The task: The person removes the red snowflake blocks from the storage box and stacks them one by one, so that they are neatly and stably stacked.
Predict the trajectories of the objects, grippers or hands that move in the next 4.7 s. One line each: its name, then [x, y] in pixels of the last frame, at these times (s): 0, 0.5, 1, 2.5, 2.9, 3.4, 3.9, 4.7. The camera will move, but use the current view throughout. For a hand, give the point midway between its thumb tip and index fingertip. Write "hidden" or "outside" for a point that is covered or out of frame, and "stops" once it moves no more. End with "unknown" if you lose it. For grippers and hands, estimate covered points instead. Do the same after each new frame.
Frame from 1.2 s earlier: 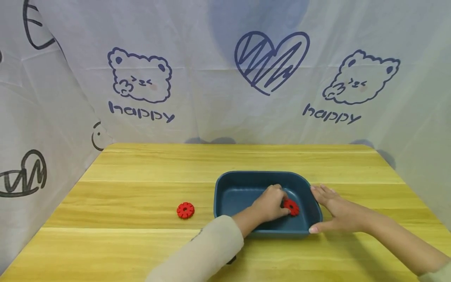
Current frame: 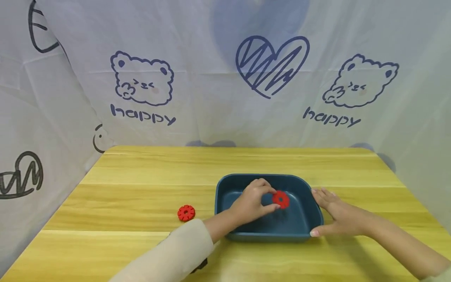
red snowflake block: [280, 200] [271, 197] [255, 196] [199, 201] [191, 205] [187, 209] stops
left hand: [273, 198] [263, 197] [249, 196] [196, 201] [187, 205] [184, 209] stops

